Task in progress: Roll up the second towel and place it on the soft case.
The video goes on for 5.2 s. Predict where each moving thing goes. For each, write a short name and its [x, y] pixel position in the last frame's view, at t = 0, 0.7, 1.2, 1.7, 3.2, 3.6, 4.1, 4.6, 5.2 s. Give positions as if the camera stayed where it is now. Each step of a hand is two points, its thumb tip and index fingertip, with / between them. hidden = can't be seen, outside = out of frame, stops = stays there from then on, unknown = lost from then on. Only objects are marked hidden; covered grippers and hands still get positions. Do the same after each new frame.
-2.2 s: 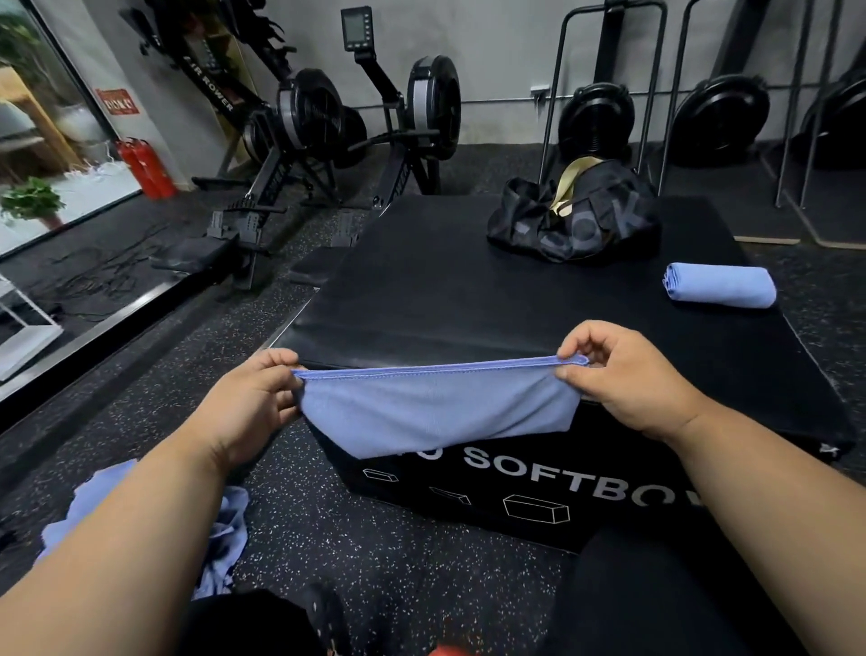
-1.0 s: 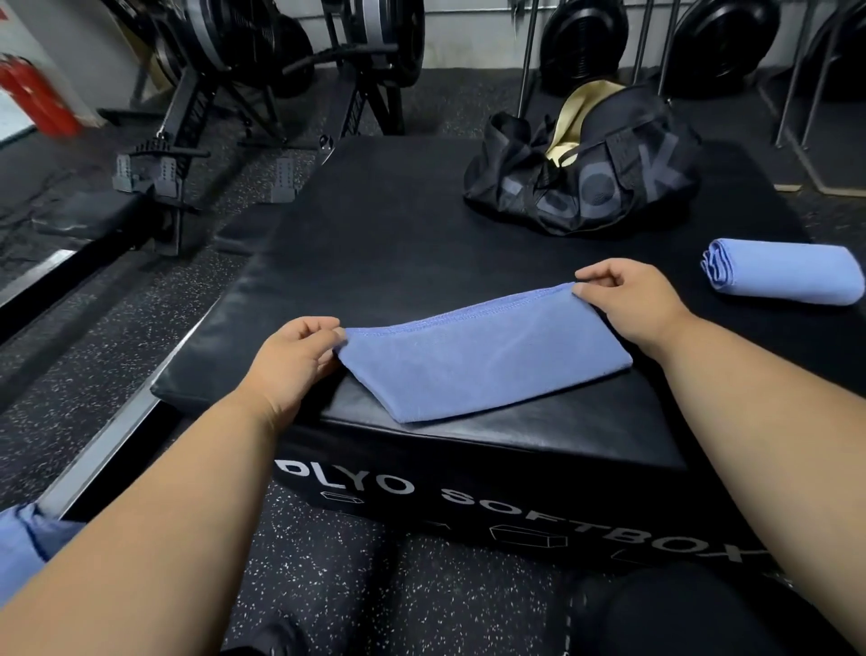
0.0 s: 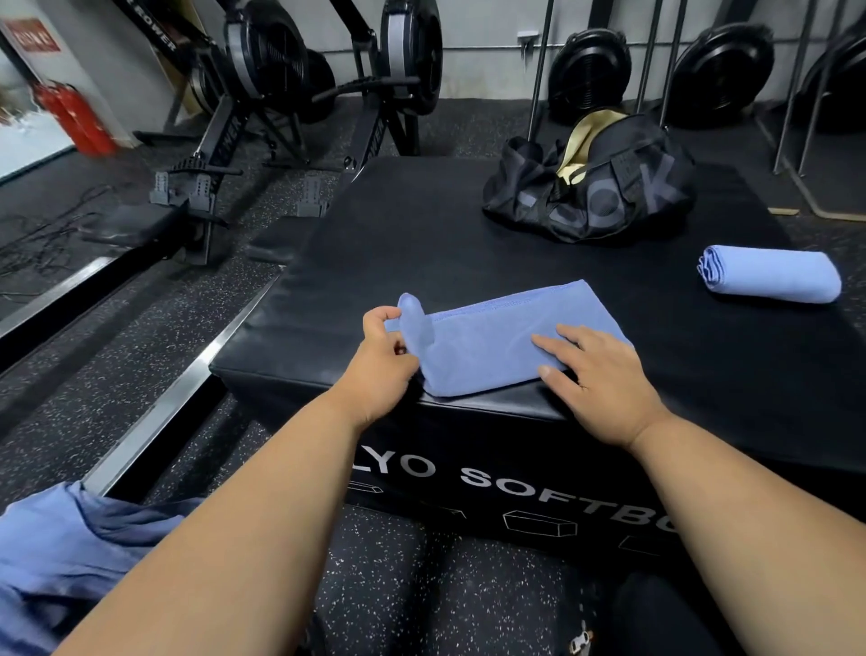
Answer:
light blue towel: [503, 338] [491, 344] [490, 343] [488, 346] [486, 343] [484, 335] [488, 335] [486, 337] [490, 329]
left hand: [414, 358]/[402, 319] [375, 362]/[370, 325] [378, 333]/[380, 317] [394, 333]/[385, 343] [393, 326]/[383, 340] [388, 349]/[382, 335] [453, 365]/[431, 317] [414, 357]/[406, 324] [419, 404]/[424, 364]
right hand: [548, 364]/[539, 342] [546, 366]/[541, 342] [548, 363]/[539, 342] [588, 302]/[596, 290] [592, 320]/[604, 329] [586, 287]/[593, 270] [498, 332]/[509, 290] [554, 304]/[582, 283] [550, 305]/[564, 283]

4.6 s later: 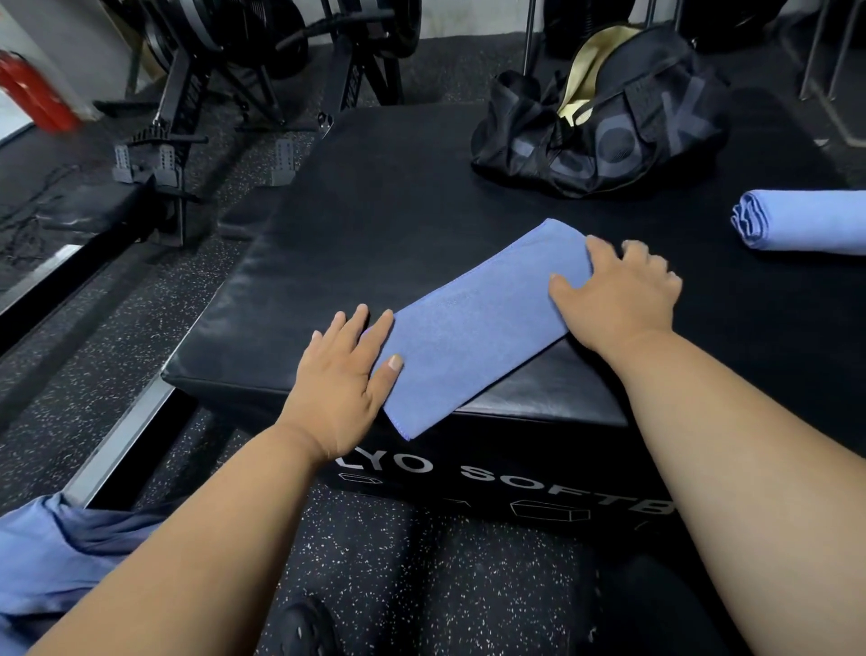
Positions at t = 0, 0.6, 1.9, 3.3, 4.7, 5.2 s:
light blue towel: [480, 322] [484, 313] [508, 301] [495, 332] [495, 327] [502, 344]
left hand: [393, 355]/[384, 313] [402, 411]/[407, 361] [419, 404]/[410, 344] [434, 410]/[435, 420] [449, 365]/[449, 362] [456, 426]/[446, 426]
right hand: [560, 278]/[592, 249] [555, 278]/[570, 250] [472, 440]/[462, 334] [551, 413]/[543, 413] [551, 327]/[577, 356] [562, 400]/[587, 417]

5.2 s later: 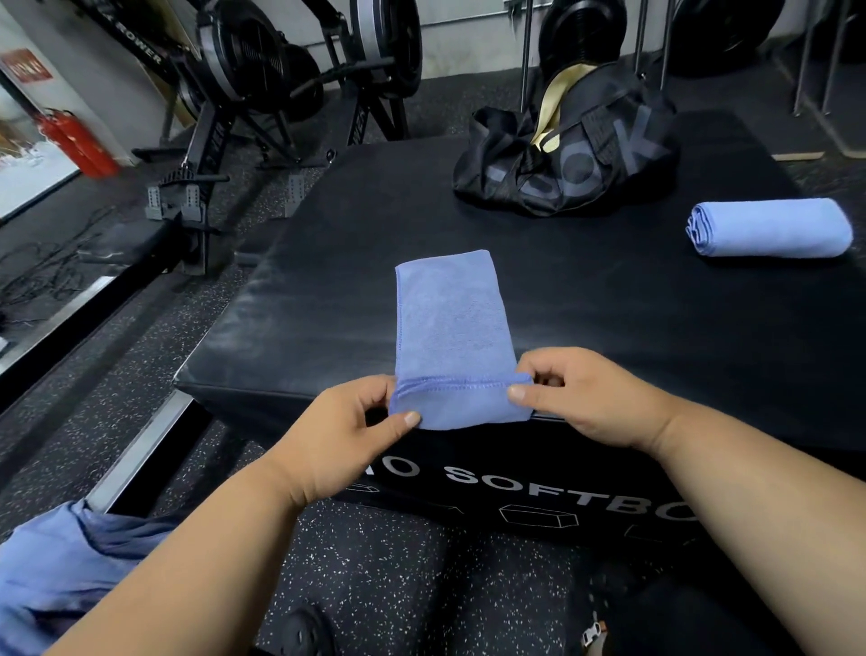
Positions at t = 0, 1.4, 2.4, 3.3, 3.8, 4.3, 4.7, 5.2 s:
left hand: [416, 416]/[410, 417] [400, 376]/[392, 398] [399, 368]/[381, 400] [428, 440]/[425, 380] [409, 407]/[420, 394] [394, 369]/[398, 364] [391, 351]/[384, 350] [417, 374]/[416, 344]
right hand: [510, 391]/[531, 405] [506, 347]/[517, 364] [513, 355]/[523, 368] [506, 381]/[488, 368] [507, 398]/[488, 368] [502, 361]/[500, 343] [497, 346]/[497, 329] [501, 348]/[481, 346]

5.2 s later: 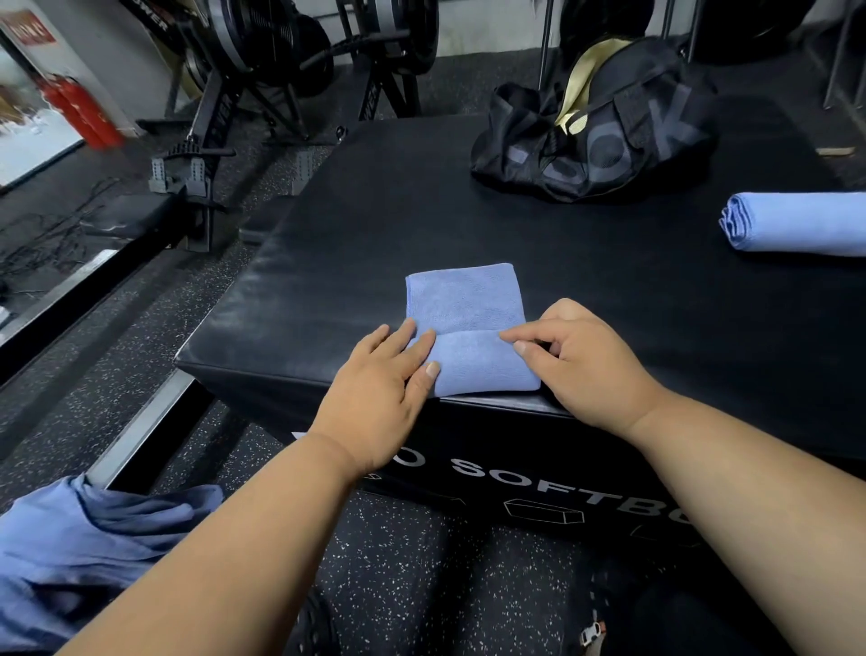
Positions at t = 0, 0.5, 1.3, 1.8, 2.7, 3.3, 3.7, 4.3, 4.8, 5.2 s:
light blue towel: [468, 331] [469, 331] [468, 333] [474, 327] [467, 330] [712, 293] [784, 290] [808, 261] stops
left hand: [432, 364]/[429, 332] [425, 391]/[431, 345] [417, 301]/[401, 337] [435, 316]/[430, 290] [419, 322]/[406, 299] [694, 333]/[664, 271] [747, 304]/[741, 253] [767, 274]/[762, 247] [695, 299]/[671, 269] [372, 381]/[369, 361]
right hand: [521, 340]/[500, 337] [514, 392]/[507, 333] [512, 290]/[528, 305] [504, 306]/[504, 279] [508, 316]/[522, 323] [803, 278]/[816, 247] [858, 292]/[863, 279] [836, 290]/[849, 262] [700, 310]/[690, 284] [429, 365]/[421, 340]

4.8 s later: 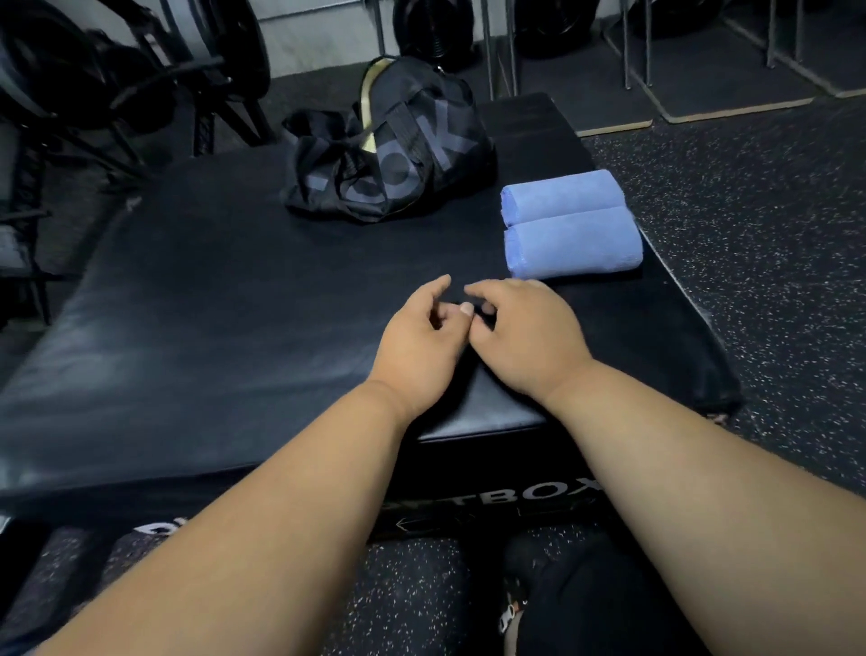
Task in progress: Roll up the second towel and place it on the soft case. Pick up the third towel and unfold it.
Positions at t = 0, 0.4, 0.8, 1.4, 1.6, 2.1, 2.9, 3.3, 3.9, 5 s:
left hand: [465, 306]/[448, 279] [143, 474]/[145, 449] outside outside outside outside outside outside outside outside
right hand: [472, 315]/[467, 290] [200, 443]/[200, 413] outside outside outside outside outside outside outside unknown

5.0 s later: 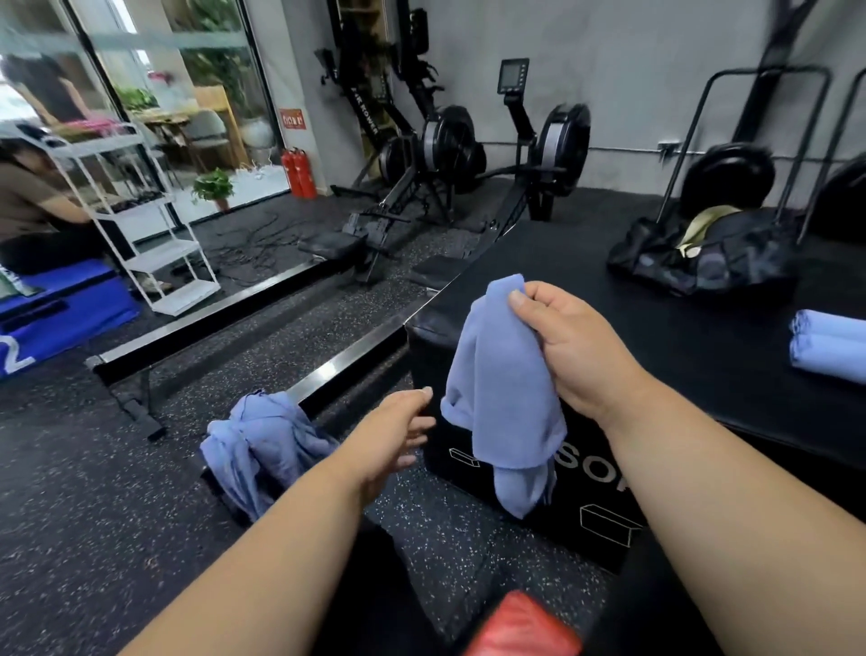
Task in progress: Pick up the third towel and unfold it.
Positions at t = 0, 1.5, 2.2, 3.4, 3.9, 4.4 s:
light blue towel: [503, 392] [505, 383] [557, 371] [476, 409] [518, 395] [485, 408]
left hand: [429, 387]/[433, 395] [381, 315]/[395, 305] [442, 324]/[463, 290] [487, 272]/[491, 301] [477, 251]/[489, 283] [463, 222]/[484, 261]
right hand: [510, 296]/[497, 317] [616, 306]/[595, 307] [677, 286]/[660, 289] [560, 374]/[547, 358] [559, 379]/[544, 369] [537, 400]/[528, 394]

